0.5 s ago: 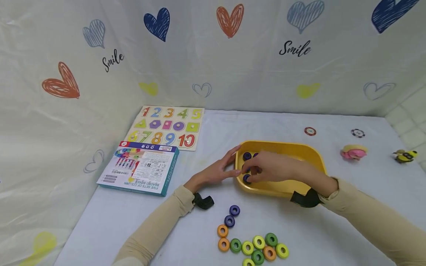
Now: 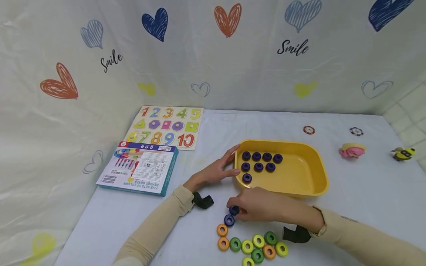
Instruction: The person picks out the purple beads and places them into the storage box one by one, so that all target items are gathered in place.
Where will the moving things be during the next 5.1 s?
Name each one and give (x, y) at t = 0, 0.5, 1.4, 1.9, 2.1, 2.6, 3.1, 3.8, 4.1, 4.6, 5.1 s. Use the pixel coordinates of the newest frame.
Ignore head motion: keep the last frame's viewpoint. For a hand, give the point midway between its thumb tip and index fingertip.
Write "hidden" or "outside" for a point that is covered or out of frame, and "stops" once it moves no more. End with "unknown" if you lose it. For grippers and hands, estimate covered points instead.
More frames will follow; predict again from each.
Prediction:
purple ring bead: (234, 210) (241, 213) (260, 201) (262, 171) (259, 168) (261, 176) stops
purple ring bead: (229, 220) (229, 220) (229, 220) (229, 220) (229, 220) (229, 220) (229, 220) (229, 220) (231, 221) (244, 225) (254, 200)
right hand: (238, 215) (244, 219) (263, 206) (266, 176) (264, 173) (265, 180) (267, 176) (237, 220) (236, 226) (248, 231) (259, 205)

